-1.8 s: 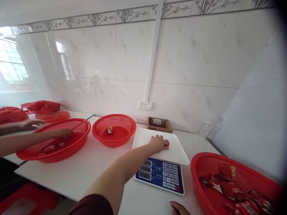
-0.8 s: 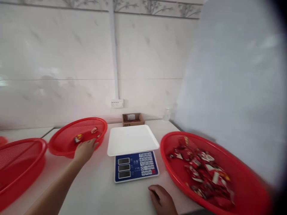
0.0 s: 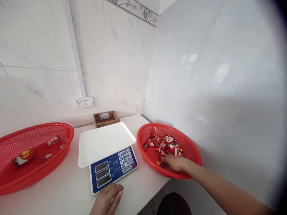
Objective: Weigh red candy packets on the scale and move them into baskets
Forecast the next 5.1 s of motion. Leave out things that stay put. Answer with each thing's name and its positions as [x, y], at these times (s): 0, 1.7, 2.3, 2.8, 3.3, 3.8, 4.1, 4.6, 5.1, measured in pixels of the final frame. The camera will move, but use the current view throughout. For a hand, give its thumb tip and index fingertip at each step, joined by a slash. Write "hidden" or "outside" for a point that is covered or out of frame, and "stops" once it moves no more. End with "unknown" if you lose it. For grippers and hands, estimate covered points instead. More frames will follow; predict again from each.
handful of small red candy packets: hidden hidden [151, 129] [114, 133] [112, 138] stops

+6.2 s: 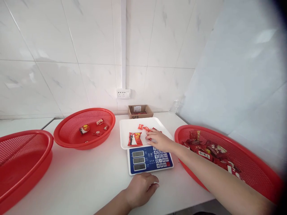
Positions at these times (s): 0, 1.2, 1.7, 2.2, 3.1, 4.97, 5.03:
red plastic basket: [85, 128] [85, 128] [85, 128] [85, 128] [85, 128] [55, 202] [45, 207]
red candy packet with white label: hidden hidden [203, 148] [147, 129] [136, 135] stops
left hand: [156, 186]/[160, 185] [156, 183]/[160, 184] [157, 184]/[161, 185] [155, 184]/[159, 183] [160, 190]/[162, 187] [51, 163]/[66, 147] [52, 161]/[68, 147]

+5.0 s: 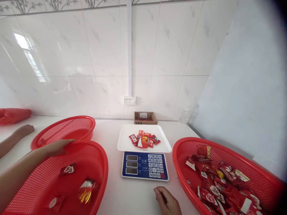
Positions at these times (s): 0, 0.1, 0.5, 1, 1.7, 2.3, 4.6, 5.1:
red plastic basket: [62, 179] [55, 180] [17, 163] [9, 170] stops
red plastic basket: [64, 131] [64, 131] [64, 131] [93, 129] [96, 129] stops
handful of small red candy packets: [153, 140] [153, 140] [153, 140] [153, 140] [153, 140] [153, 140] [156, 141] [131, 127]
large red and yellow candy packet: [143, 142] [143, 142] [143, 142] [143, 142] [143, 142] [145, 143] [103, 134] [103, 134]
red candy packet with white label: [133, 139] [133, 139] [133, 139] [133, 139] [131, 135] [96, 131] stops
left hand: [65, 150]/[77, 140] [66, 148]/[78, 140] [79, 133]/[84, 130] [110, 138]/[111, 135] [125, 138]/[133, 136] [145, 149]/[146, 138] [160, 146]/[159, 138] [133, 129]/[131, 127]

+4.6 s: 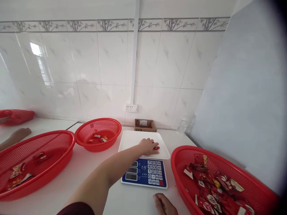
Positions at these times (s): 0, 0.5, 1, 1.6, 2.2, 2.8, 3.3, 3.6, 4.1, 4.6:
handful of small red candy packets: [156, 148] [133, 133] hidden hidden hidden hidden hidden hidden hidden hidden
left hand: [160, 153]/[158, 145] [134, 135]/[132, 133] [121, 149]/[122, 146] [149, 202]/[153, 208] [148, 206]/[152, 212] [148, 205]/[152, 211] [147, 206]/[151, 211] stops

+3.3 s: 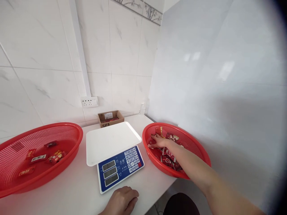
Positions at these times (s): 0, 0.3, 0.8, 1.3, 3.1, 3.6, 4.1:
handful of red candy packets: hidden [151, 141] [151, 141] [154, 141] [116, 141] stops

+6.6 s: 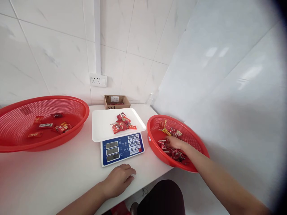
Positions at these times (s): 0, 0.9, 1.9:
red and white candy packet: [167, 141] [166, 127] [120, 125]
right hand: [166, 145]/[164, 142] [164, 130]/[163, 129] [129, 135]/[128, 127]

